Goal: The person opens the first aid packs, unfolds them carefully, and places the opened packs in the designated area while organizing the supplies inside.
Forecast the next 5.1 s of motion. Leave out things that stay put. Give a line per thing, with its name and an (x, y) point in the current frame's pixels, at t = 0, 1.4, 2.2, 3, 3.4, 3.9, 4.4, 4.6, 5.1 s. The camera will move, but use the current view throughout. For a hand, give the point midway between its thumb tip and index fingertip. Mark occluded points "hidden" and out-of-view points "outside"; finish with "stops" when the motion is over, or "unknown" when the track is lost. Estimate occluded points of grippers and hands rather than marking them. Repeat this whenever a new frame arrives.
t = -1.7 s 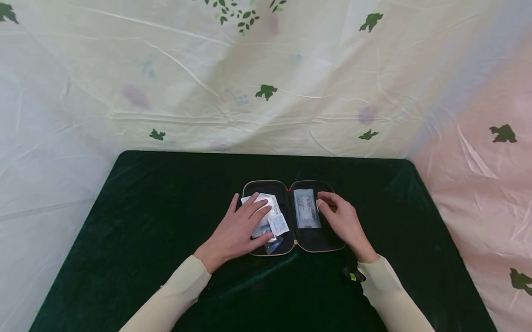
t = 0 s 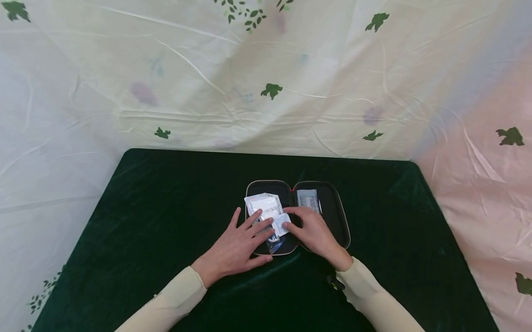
small white wipe sachet: (282, 224) (304, 219) (323, 221) (339, 227) (340, 230) (338, 233) (334, 235) stops
left hand: (275, 244) (289, 240) (301, 249) unknown
right hand: (284, 217) (309, 210) (329, 213) (346, 218) (345, 222) (342, 224) (338, 227) stops

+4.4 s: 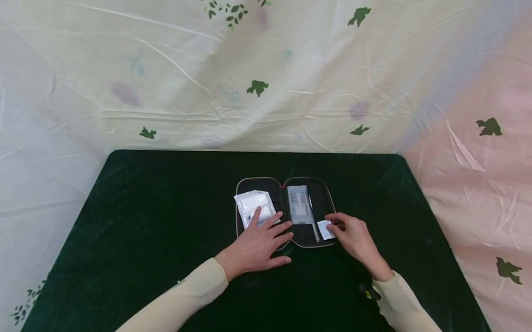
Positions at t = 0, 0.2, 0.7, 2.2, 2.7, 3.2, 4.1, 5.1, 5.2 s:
small white wipe sachet: (324, 231) (324, 231) (322, 231) (310, 233) (309, 234) (305, 231) stops
right hand: (328, 222) (328, 222) (325, 222) (320, 226) (319, 227) (318, 224) (327, 212) (325, 207) (325, 207)

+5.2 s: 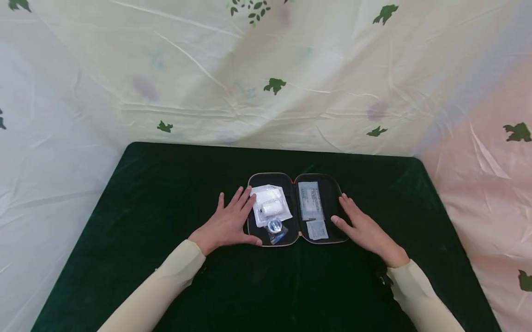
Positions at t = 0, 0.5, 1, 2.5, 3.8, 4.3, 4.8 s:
large white dressing packets: (270, 203) (270, 203) (270, 203) (278, 191) (314, 197) stops
white gauze bandage roll: (271, 208) (271, 208) (271, 208) (276, 201) (314, 203) stops
left hand: (260, 218) (259, 216) (259, 220) (260, 220) (278, 222) (280, 226) (274, 220)
right hand: (337, 207) (311, 205) (283, 199) (286, 177) (327, 182) (326, 188) (306, 204)

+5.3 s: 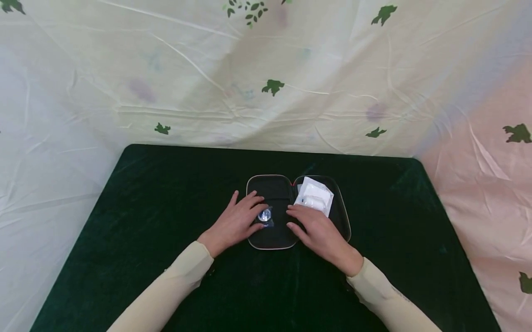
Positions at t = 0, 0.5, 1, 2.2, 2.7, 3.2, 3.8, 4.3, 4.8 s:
tape roll in clear wrapper: (264, 215) (264, 212) (263, 210) (262, 211) (264, 216) (264, 221) (263, 229) stops
left hand: (267, 217) (264, 214) (264, 211) (264, 211) (269, 223) (267, 233) stops
right hand: (287, 220) (279, 227) stops

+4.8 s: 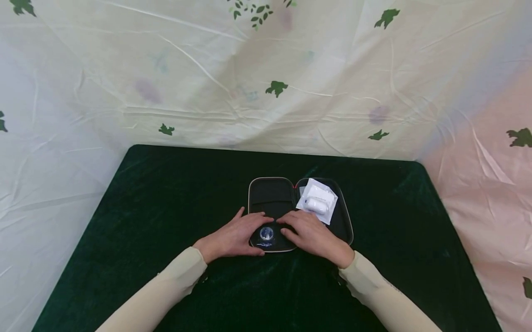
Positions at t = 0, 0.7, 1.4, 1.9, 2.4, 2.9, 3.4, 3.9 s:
white gauze bandage roll: (316, 206) hidden hidden (316, 205) (317, 205) (312, 205) (295, 207) (286, 210)
right hand: (280, 228) (295, 215) (312, 204) (319, 204) (321, 205) (315, 205) (299, 208) (290, 209)

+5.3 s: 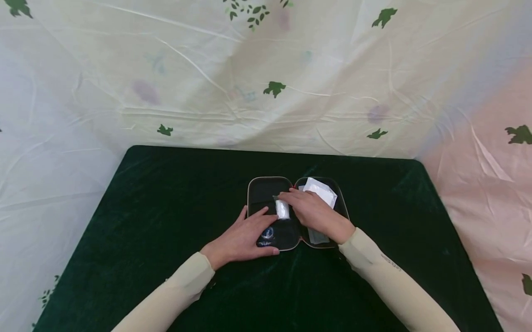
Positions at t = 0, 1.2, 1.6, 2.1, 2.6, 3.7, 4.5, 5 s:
white gauze bandage roll: (283, 209) (282, 210) (281, 211) (281, 212) (281, 213) (284, 219) (284, 225) (284, 226)
left hand: (279, 231) (284, 216) (282, 211) unknown
right hand: (286, 203) (290, 223) stops

